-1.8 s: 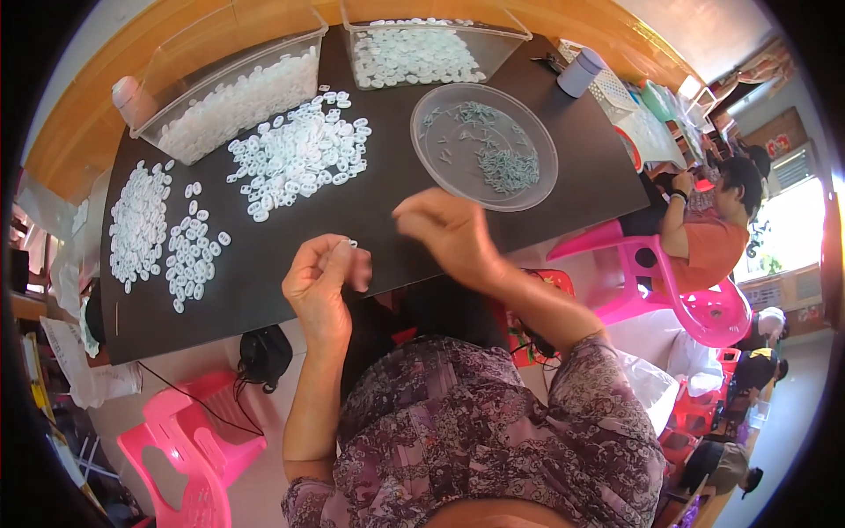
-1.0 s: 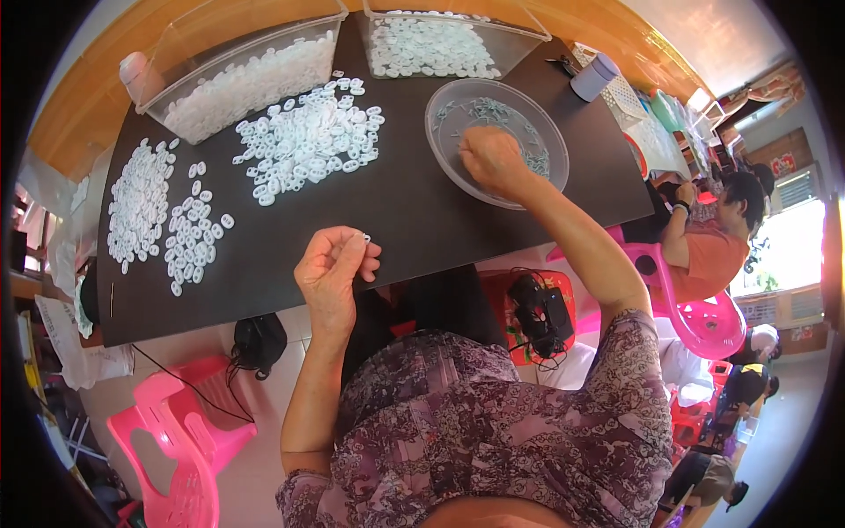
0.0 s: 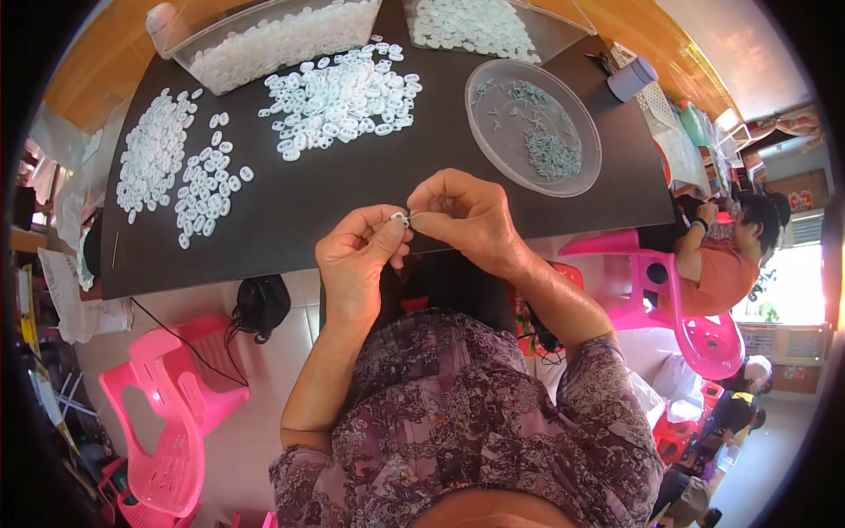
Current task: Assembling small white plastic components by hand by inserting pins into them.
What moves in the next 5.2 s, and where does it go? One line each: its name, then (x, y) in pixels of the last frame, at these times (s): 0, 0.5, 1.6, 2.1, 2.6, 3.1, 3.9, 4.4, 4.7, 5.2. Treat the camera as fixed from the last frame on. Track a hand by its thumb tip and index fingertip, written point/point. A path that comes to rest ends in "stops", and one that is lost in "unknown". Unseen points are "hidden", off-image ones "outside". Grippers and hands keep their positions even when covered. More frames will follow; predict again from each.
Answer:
small white plastic insert: (400, 218) (396, 224) (388, 224) (374, 214) (363, 206) (361, 205) (373, 217) stops
small grey metal spring pin: (413, 215) (407, 223) hidden hidden (371, 201) (368, 199) (381, 211) hidden hidden hidden
white oval plastic shell: hidden hidden hidden hidden (384, 134) (390, 177) (385, 200) (379, 205) (377, 211) (378, 215)
left hand: (397, 220)/(400, 214) (397, 226)/(400, 222) (387, 225)/(394, 222) (369, 212)/(375, 207) (358, 207)/(363, 200) (357, 206)/(362, 199) (371, 217)/(374, 210) unknown
right hand: (417, 220)/(415, 208) (413, 227)/(411, 215) (401, 222)/(402, 223) (395, 194)/(391, 192) (398, 132)/(391, 131) (395, 180)/(394, 170) (395, 200)/(386, 191) (391, 206)/(382, 198) (391, 211)/(382, 204) (390, 216)/(382, 210)

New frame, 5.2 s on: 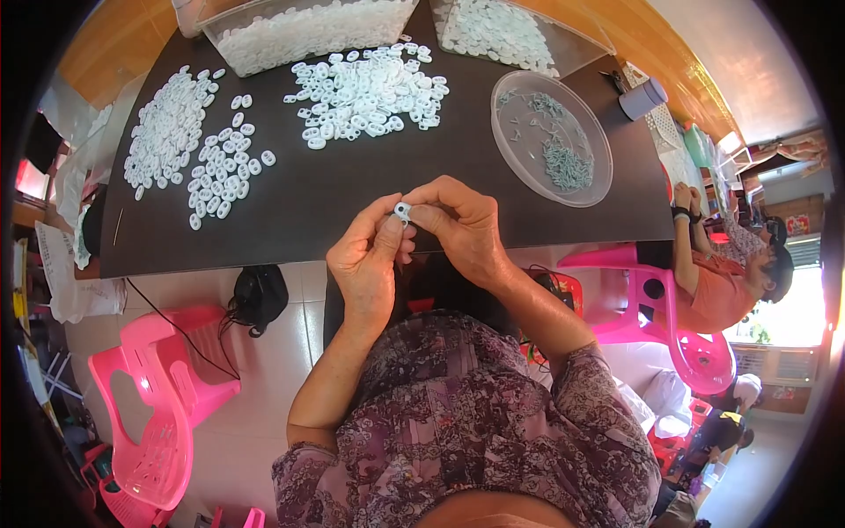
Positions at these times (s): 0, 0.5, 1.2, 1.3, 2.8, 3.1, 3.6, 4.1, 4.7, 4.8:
small white plastic insert: (400, 218) (401, 220) (409, 224) (409, 224) (403, 235) (406, 233) (410, 237) (410, 241) hidden hidden
white oval plastic shell: (403, 210) (401, 211) (409, 215) (409, 215) (402, 226) (407, 226) (409, 230) (409, 236) (408, 232) (417, 216)
left hand: (396, 218)/(399, 198) (392, 216)/(393, 198) (397, 219)/(402, 205) (397, 219)/(402, 205) (388, 232)/(393, 218) (389, 236)/(393, 218) (392, 244)/(399, 224) (395, 244)/(401, 232) (397, 241)/(403, 229) (402, 225)/(406, 207)
right hand: (415, 213)/(408, 206) (410, 233)/(408, 207) (417, 230)/(414, 202) (416, 230)/(414, 202) (405, 240)/(411, 213) (404, 241)/(414, 214) (407, 238)/(417, 218) (407, 240)/(415, 229) (405, 232)/(415, 220) (421, 215)/(426, 207)

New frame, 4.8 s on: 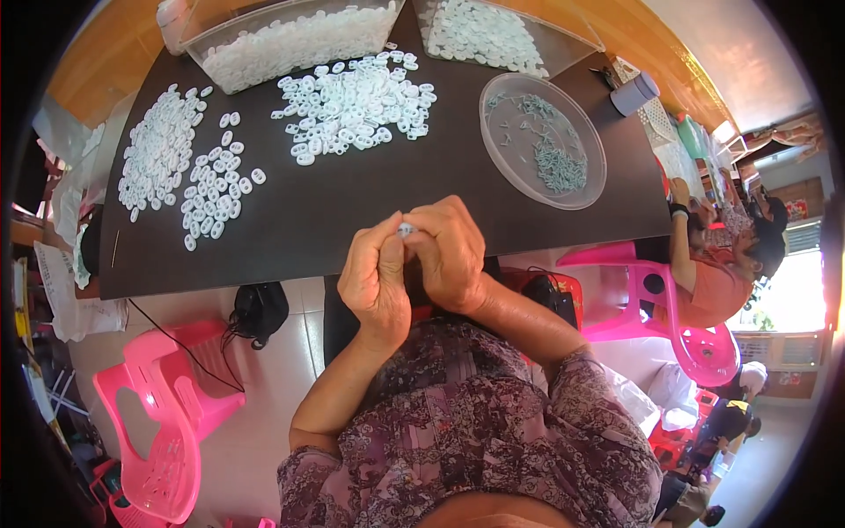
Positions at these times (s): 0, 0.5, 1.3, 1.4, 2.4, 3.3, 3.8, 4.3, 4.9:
white oval plastic shell: (405, 230) outside hidden hidden hidden hidden hidden hidden hidden
left hand: (391, 241)/(394, 222) (357, 198)/(354, 188) (357, 200)/(353, 192) (357, 200)/(353, 192) (404, 216)/(401, 200) (397, 207)/(398, 201) (401, 213)/(402, 208) stops
right hand: (410, 229)/(414, 220) outside (431, 158)/(427, 153) (430, 160)/(426, 155) (415, 203)/(410, 196) (534, 156)/(534, 148) (509, 151)/(507, 146) (502, 150)/(503, 148) (523, 151)/(521, 145)

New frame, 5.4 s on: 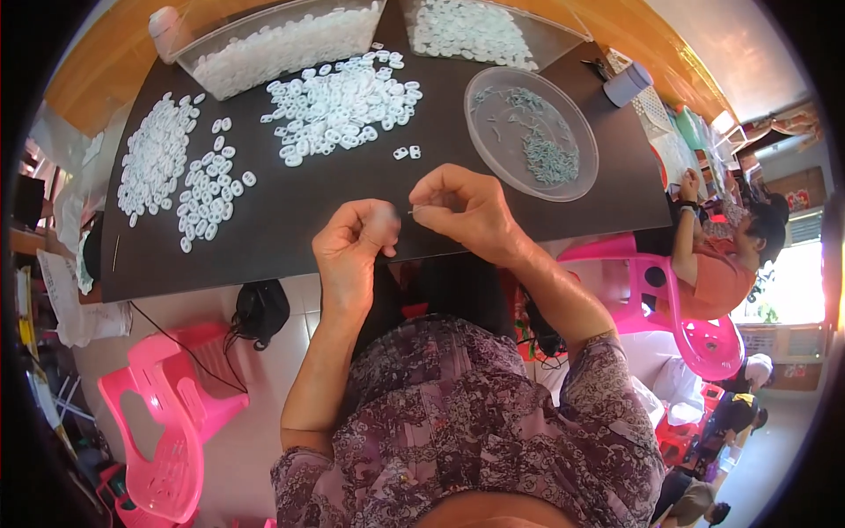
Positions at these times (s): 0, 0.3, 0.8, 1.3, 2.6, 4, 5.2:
small grey metal spring pin: (411, 211) (405, 217) (395, 226) (389, 224) hidden hidden (390, 218)
left hand: (384, 212)/(387, 207) (388, 223)/(391, 218) (388, 229)/(392, 230) (385, 227)/(389, 226) (385, 230)/(386, 216) (381, 229)/(384, 215) (379, 225)/(381, 210)
right hand: (422, 212)/(421, 200) (405, 219)/(404, 208) (402, 226)/(402, 214) (397, 226)/(393, 216) (397, 221)/(399, 222) (392, 221)/(396, 223) (391, 133)/(401, 131)

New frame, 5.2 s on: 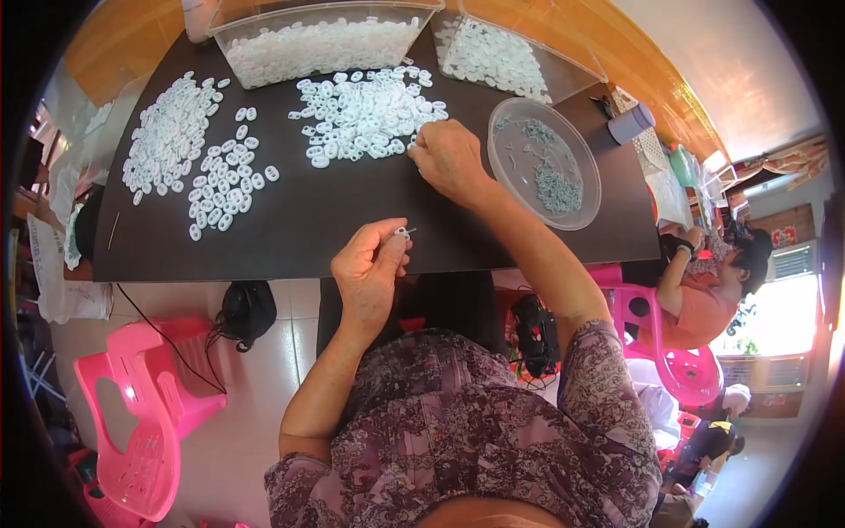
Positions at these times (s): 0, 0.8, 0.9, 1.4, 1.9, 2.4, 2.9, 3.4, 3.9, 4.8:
white oval plastic shell: (412, 145) (421, 209) (418, 224) (409, 232) (421, 226) (418, 223) (414, 226) (414, 226) (414, 227) (406, 230)
right hand: (414, 149)/(424, 148) (431, 204)/(426, 209) (427, 217)/(422, 223) (417, 230)/(410, 227) (427, 225)/(419, 213) (427, 224)/(415, 211) (423, 227)/(413, 214) (422, 228)/(413, 214) (421, 229)/(412, 215) (418, 232)/(414, 222)

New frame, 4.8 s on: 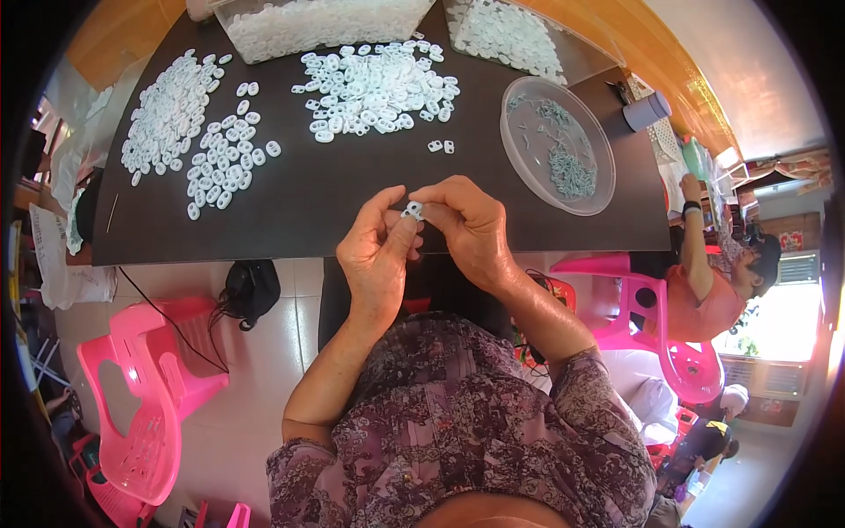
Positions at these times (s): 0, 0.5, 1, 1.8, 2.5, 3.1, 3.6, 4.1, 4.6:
white oval plastic shell: (415, 209) (414, 208) (423, 207) (422, 210) (412, 206) (413, 211) (415, 206) (561, 2) hidden
left hand: (411, 218)/(408, 192) (413, 215)/(411, 190) (414, 214)/(416, 192) (414, 220)/(415, 195) (401, 216)/(406, 197) (402, 221)/(406, 203) (403, 213)/(405, 191) (411, 181)/(408, 163) (426, 153)/(428, 148)
right hand: (427, 211)/(423, 200) (427, 220)/(418, 199) (431, 222)/(426, 194) (430, 225)/(430, 200) (417, 219)/(419, 198) (421, 215)/(423, 199) (423, 207)/(423, 194) (561, 6)/outside (515, 96)/(513, 85)

